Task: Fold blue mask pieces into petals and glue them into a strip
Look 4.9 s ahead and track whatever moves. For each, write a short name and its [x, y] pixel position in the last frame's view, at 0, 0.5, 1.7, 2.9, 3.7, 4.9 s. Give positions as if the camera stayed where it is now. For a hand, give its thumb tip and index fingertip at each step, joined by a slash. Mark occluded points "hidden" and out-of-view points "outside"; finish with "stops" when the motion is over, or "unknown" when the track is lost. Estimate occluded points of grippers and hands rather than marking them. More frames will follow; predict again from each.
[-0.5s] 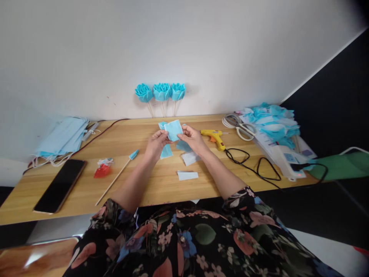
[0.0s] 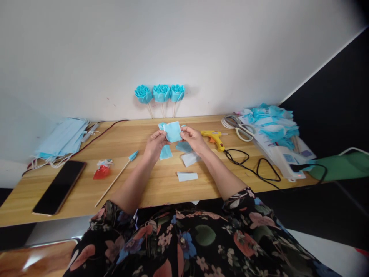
light blue square mask piece: [173, 132] [175, 136] [178, 140] [189, 128] [187, 132] [162, 167]
left hand: [169, 131]/[167, 136] [173, 133]/[170, 137] [171, 132]/[169, 137] [153, 126]/[154, 128] [151, 121]/[155, 127] [163, 124]/[165, 131]
right hand: [178, 134]/[178, 131] [181, 130]/[179, 137] [179, 132]/[180, 136] [197, 119]/[197, 126] [191, 124]/[192, 128] [194, 163]/[193, 164]

